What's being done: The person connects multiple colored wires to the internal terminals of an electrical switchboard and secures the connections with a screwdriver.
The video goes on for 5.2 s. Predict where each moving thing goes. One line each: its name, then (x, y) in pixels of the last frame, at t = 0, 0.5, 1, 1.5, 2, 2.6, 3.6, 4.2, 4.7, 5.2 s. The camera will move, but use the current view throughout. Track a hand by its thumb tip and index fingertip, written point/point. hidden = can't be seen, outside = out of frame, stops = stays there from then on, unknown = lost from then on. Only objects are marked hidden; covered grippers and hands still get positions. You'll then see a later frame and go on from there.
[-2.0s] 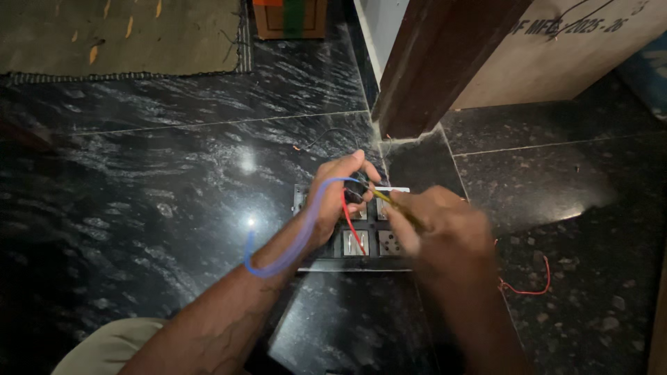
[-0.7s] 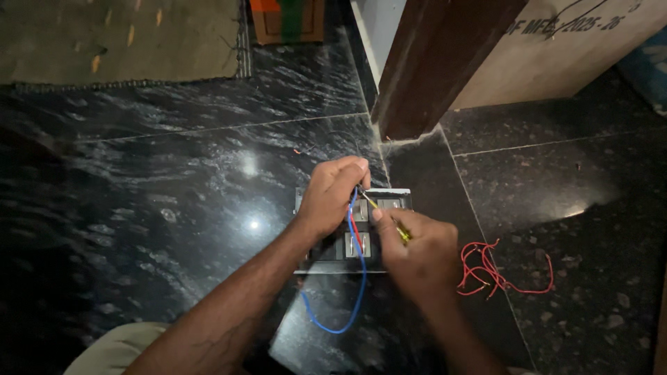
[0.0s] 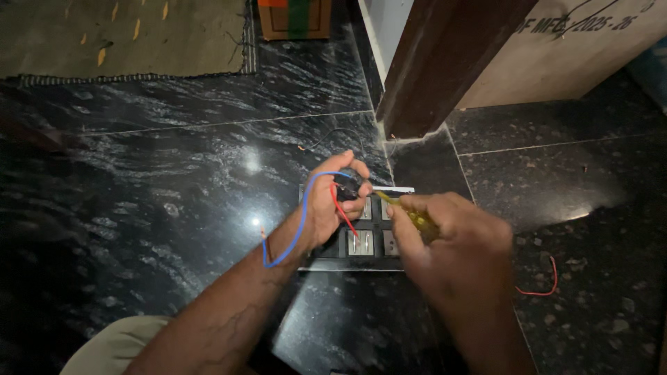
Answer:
yellow-handled screwdriver: (409, 213) (403, 213) (389, 219) (393, 219) (395, 217) (391, 220) (397, 195) (463, 180) (428, 186) (419, 203)
grey socket module: (349, 185) (351, 185) (355, 183) (359, 188) (361, 188) (359, 191) hidden (428, 194) (396, 206) (391, 220)
blue wire: (300, 229) (284, 211) (346, 272) (350, 277) (357, 275) (354, 267) (413, 156) (386, 190) (324, 241) (362, 217)
short red wire: (342, 213) (343, 213) (360, 218) (361, 222) (365, 224) (364, 224) hidden hidden (359, 201) (364, 220)
left hand: (346, 153)/(361, 173) (348, 152)/(364, 173) (351, 152)/(364, 176) (358, 154)/(369, 180) (362, 155)/(372, 181) (359, 162)/(367, 187) (402, 181)/(375, 179) (399, 207)/(401, 166) (340, 207)/(339, 208) (336, 211)/(336, 213)
right hand: (397, 211)/(406, 201) (385, 210)/(397, 200) (376, 223)/(393, 207) (381, 217)/(392, 219) (383, 216)/(404, 236) (373, 217)/(384, 214) (383, 211)/(402, 166) (449, 182)/(442, 207) (408, 197)/(403, 200) (399, 213)/(397, 223)

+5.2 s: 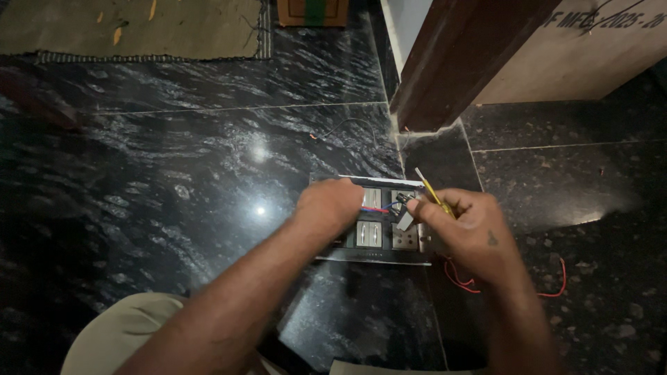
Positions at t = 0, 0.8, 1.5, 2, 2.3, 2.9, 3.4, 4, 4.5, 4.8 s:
yellow-handled screwdriver: (436, 196) (457, 206) (467, 201) (465, 214) (469, 214) (447, 215) (464, 209) (421, 209) (403, 202) (399, 203)
black switchboard panel: (370, 220) (368, 219) (371, 231) (372, 230) (373, 232) (395, 228) (406, 218) (409, 210) (409, 203) (408, 204)
grey socket module: (405, 213) (427, 227) (430, 219) (433, 238) (437, 235) (413, 239) (424, 236) (384, 223) (381, 216) (380, 211)
blue wire: (375, 208) (381, 222) (363, 213) (382, 229) (378, 228) (362, 233) (371, 226) (325, 248) hidden hidden
short red wire: (377, 211) (388, 218) (392, 212) (397, 235) (397, 236) (379, 239) (398, 236) (347, 232) hidden hidden
left hand: (349, 202)/(348, 204) (360, 215)/(363, 216) (355, 247)/(347, 228) (356, 230)/(360, 226) (348, 234)/(351, 226) (353, 210)/(340, 222) (369, 181)/(363, 202) (378, 171)/(368, 187) (371, 168)/(362, 183) (384, 178)/(366, 187)
right hand: (415, 206)/(412, 216) (438, 217)/(441, 226) (440, 218)/(448, 218) (441, 225)/(449, 235) (446, 228)/(446, 231) (422, 238)/(442, 239) (427, 225)/(450, 235) (389, 218)/(409, 217) (373, 210)/(405, 204) (368, 212)/(392, 213)

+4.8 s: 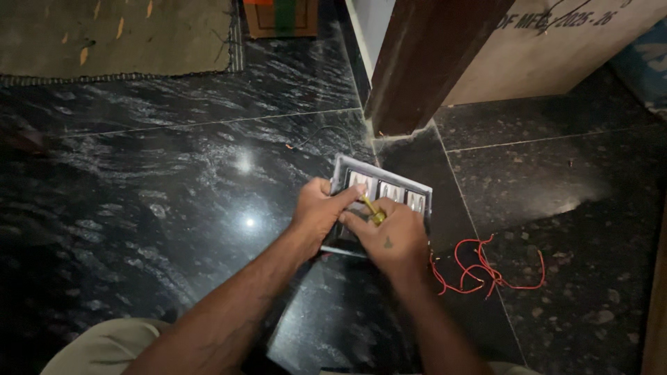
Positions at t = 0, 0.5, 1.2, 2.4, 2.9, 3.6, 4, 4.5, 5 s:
yellow-handled screwdriver: (372, 209) (368, 207) (409, 222) (406, 225) (411, 216) (404, 213) (420, 227) (418, 216) (402, 226)
black switchboard panel: (377, 210) (379, 191) (403, 175) (406, 180) (417, 155) (408, 152) (425, 172) (421, 153) (411, 170)
grey socket module: (354, 219) (352, 209) (366, 202) (362, 204) (368, 181) (362, 185) (380, 200) (374, 182) (366, 191)
left hand: (357, 186)/(341, 195) (336, 171)/(332, 190) (349, 158)/(351, 164) (363, 193)/(346, 168) (365, 197)/(352, 138) (360, 181)/(355, 146) (378, 198)/(367, 161) (372, 200)/(363, 153) (361, 208)/(362, 167)
right hand: (342, 220)/(366, 220) (338, 216)/(363, 194) (372, 197)/(382, 204) (371, 203)/(379, 216) (376, 197)/(387, 209) (370, 195)/(385, 201) (395, 192)/(403, 192) (382, 196)/(396, 190) (373, 206)/(386, 204)

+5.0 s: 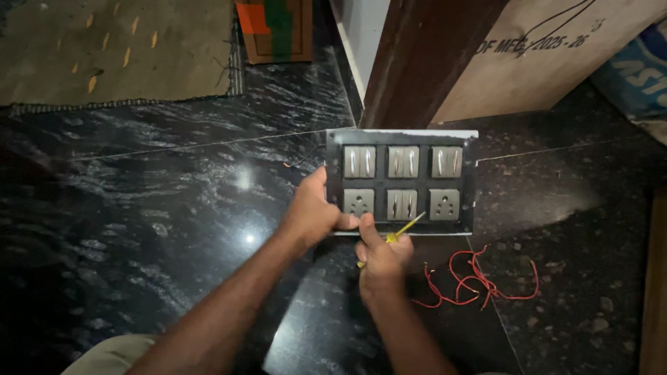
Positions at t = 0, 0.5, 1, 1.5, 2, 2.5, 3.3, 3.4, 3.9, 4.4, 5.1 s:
yellow-handled screwdriver: (394, 236) (368, 247) (361, 247) (357, 249) (362, 243) (360, 251) (469, 223) (485, 219) (376, 238) (348, 260) (443, 228)
black switchboard panel: (401, 182) (365, 182) (342, 199) (340, 200) (333, 187) (329, 179) (336, 189) (337, 193) (337, 213) (323, 228) (328, 234)
grey socket module: (359, 203) (328, 196) (311, 211) (330, 207) (350, 203) (372, 199) (376, 213) (377, 217) hidden hidden (364, 253)
blue wire: hidden hidden hidden hidden (465, 181) (404, 251) (391, 245) (353, 281) (355, 292) (346, 310) (409, 233)
short red wire: hidden (323, 237) (317, 254) (312, 254) (403, 218) (395, 213) (373, 242) (373, 246) (363, 258) (358, 268) (351, 280)
left hand: (354, 219)/(353, 180) (332, 195)/(332, 171) (324, 187)/(269, 174) (338, 196)/(315, 157) (282, 118)/(339, 150) (290, 139)/(309, 148) (289, 148)/(305, 157) (292, 153)/(307, 163) (293, 173)/(311, 183) (294, 183)/(304, 197) (292, 190)/(277, 197)
right hand: (366, 218)/(378, 215) (375, 207)/(362, 218) (346, 217)/(351, 231) (334, 229)/(341, 230) (357, 234)/(367, 192) (341, 225)/(348, 190) (457, 238)/(447, 221) (459, 235)/(464, 226) (366, 254)/(359, 227) (328, 286)/(354, 285) (418, 240)/(421, 236)

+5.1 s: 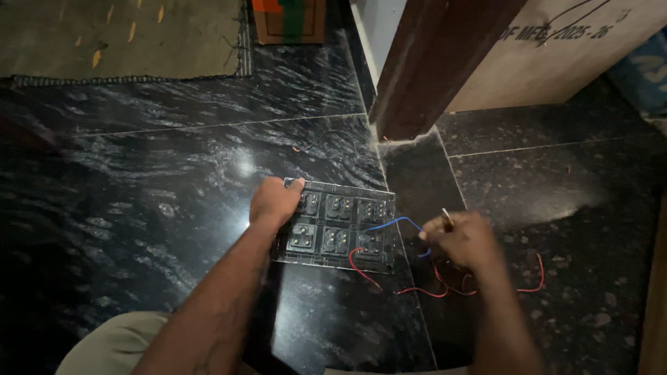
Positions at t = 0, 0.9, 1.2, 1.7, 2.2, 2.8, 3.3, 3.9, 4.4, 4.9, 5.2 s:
yellow-handled screwdriver: (450, 222) (433, 225) (441, 224) (456, 223) (472, 221) hidden hidden hidden hidden hidden hidden
blue wire: (417, 226) (410, 222) (380, 219) (417, 207) (438, 211) (384, 215) (387, 214) (390, 209) (387, 211) (399, 211) (395, 211)
short red wire: (356, 271) hidden hidden (375, 233) (375, 234) (373, 234) (373, 242) (375, 233) stops
left hand: (301, 180)/(284, 186) (379, 251)/(376, 258) (372, 233)/(376, 239) (373, 235)/(374, 246) (367, 238)/(370, 249) (367, 237)/(368, 250) (367, 245)/(368, 255) (366, 237)/(366, 248) stops
right hand: (426, 233)/(428, 230) (426, 232)/(433, 231) (398, 223)/(391, 207) (386, 231)/(382, 227) (460, 189)/(461, 192) (380, 237)/(378, 225) (388, 240)/(382, 237) (385, 239)/(386, 218) (385, 233)/(379, 232) (388, 246)/(382, 233) (377, 238)/(375, 230)

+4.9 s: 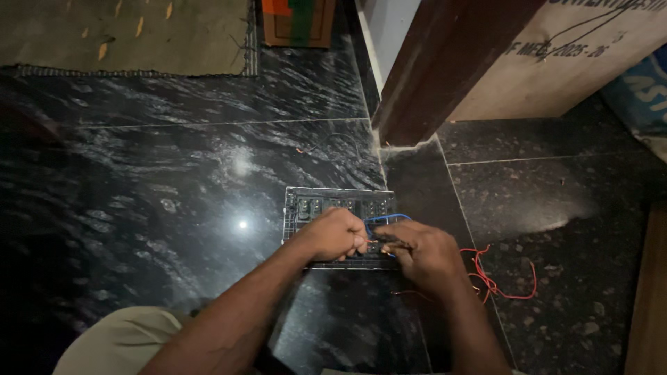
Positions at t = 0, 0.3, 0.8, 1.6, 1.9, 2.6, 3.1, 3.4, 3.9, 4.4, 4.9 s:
yellow-handled screwdriver: hidden hidden hidden (410, 259) (407, 259) (405, 241) (386, 244) (420, 236) (487, 221) (398, 227) (398, 228)
black switchboard panel: (340, 228) (340, 228) (340, 228) (340, 228) (340, 228) (340, 228) (334, 220) (335, 234) (334, 234) (339, 216) (340, 211)
grey socket module: hidden hidden hidden hidden hidden hidden hidden (371, 245) (367, 222) (368, 192) (374, 191)
blue wire: (397, 216) (394, 215) (386, 255) (391, 238) (389, 237) (384, 218) (374, 220) (390, 231) (416, 224) (423, 170) (432, 180)
short red wire: (370, 242) (371, 238) (371, 238) hidden hidden hidden (350, 255) (369, 266) (378, 259) (372, 208) (374, 211)
left hand: (361, 240)/(362, 249) (362, 238)/(362, 247) (365, 232)/(366, 237) (367, 235)/(370, 240) (367, 236)/(371, 240) (365, 231)/(369, 236) (346, 230)/(335, 187) (346, 244)/(321, 197) (335, 227)/(316, 203) (339, 206)/(335, 198) (341, 206)/(334, 196)
right hand: (386, 249)/(380, 236) (375, 241)/(374, 233) (380, 240)/(377, 241) (391, 232)/(381, 235) (383, 236)/(375, 236) (380, 228)/(374, 230) (375, 251)/(373, 253) (394, 249)/(388, 250) (500, 208)/(501, 190) (383, 230)/(391, 219) (385, 228)/(394, 219)

